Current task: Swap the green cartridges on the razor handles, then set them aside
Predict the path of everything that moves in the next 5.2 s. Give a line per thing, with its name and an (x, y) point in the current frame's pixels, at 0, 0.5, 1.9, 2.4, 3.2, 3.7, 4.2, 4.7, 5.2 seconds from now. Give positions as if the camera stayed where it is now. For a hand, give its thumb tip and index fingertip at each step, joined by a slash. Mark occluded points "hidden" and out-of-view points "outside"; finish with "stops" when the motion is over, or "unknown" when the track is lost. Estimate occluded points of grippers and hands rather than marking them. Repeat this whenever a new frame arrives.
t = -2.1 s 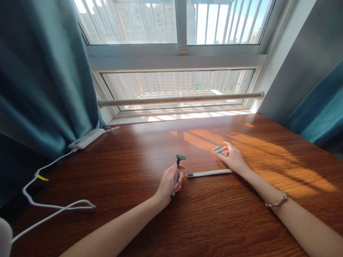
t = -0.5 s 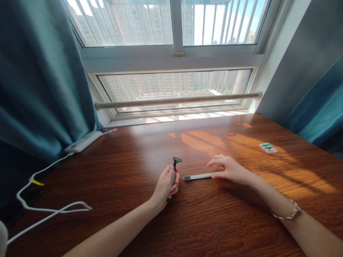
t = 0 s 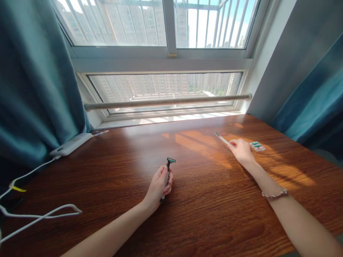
razor with gray handle and green head: (167, 178) (167, 179) (182, 188) (194, 170) (238, 147) (245, 148) stops
white toothbrush: (228, 144) hidden (251, 150) stops
left hand: (169, 168)/(172, 172) (170, 168)/(172, 172) (182, 176)/(182, 179) (194, 162)/(197, 164) (206, 180)/(205, 187) (207, 180)/(204, 190) (207, 180)/(205, 190) (201, 176)/(198, 186) (179, 195)/(189, 180)

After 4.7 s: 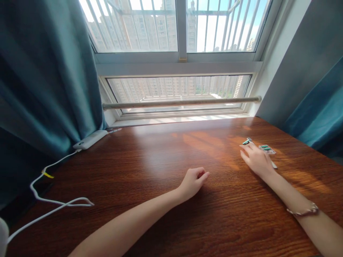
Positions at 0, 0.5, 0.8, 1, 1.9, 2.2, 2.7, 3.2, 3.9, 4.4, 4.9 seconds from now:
left hand: (209, 173)/(206, 182) (189, 188)/(197, 175) (193, 189)/(200, 183) (194, 192)/(201, 184) stops
right hand: (242, 153)/(240, 148) (181, 211)/(172, 184) (182, 201)/(172, 187) (182, 204)/(172, 188) stops

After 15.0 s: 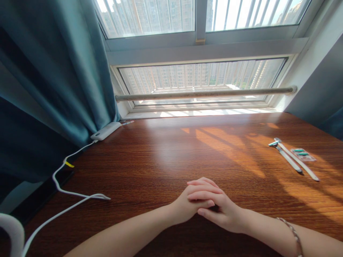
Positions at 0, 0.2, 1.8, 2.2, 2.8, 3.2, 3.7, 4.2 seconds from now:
left hand: (216, 206)/(223, 195) (216, 206)/(222, 194) (204, 180)/(205, 185) (203, 181)/(205, 186) (207, 199)/(197, 212) (219, 247)/(199, 240) (220, 254)/(200, 246) outside/(207, 246)

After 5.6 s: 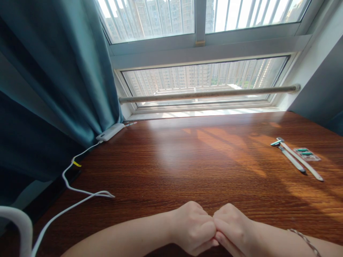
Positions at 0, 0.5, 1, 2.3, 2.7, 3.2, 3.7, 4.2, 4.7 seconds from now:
razor with gray handle and green head: (289, 156) (289, 156) (289, 156) (285, 156) (269, 158) (262, 159) (261, 162) (217, 164) (192, 161)
white toothbrush: (299, 158) (299, 158) (299, 158) (288, 154) (274, 158) (273, 158) (270, 160) (263, 165) (214, 164)
clear pack of green cartridges: (307, 154) (307, 154) (307, 154) (294, 151) (279, 152) (275, 153) (273, 155) (263, 158) (216, 159)
left hand: (218, 247)/(206, 241) (216, 241)/(206, 238) (220, 237)/(203, 231) (279, 212)/(261, 206) (275, 182)/(266, 181) (285, 172)/(280, 171) (277, 173)/(273, 173) (217, 178)/(224, 178) (193, 174)/(198, 173)
right hand: (217, 236)/(220, 243) (217, 235)/(220, 240) (217, 231)/(224, 232) (285, 151)/(293, 147) (270, 153)/(279, 148) (274, 154)/(276, 146) (266, 155)/(274, 146) (258, 161)/(264, 149) (212, 162)/(218, 148)

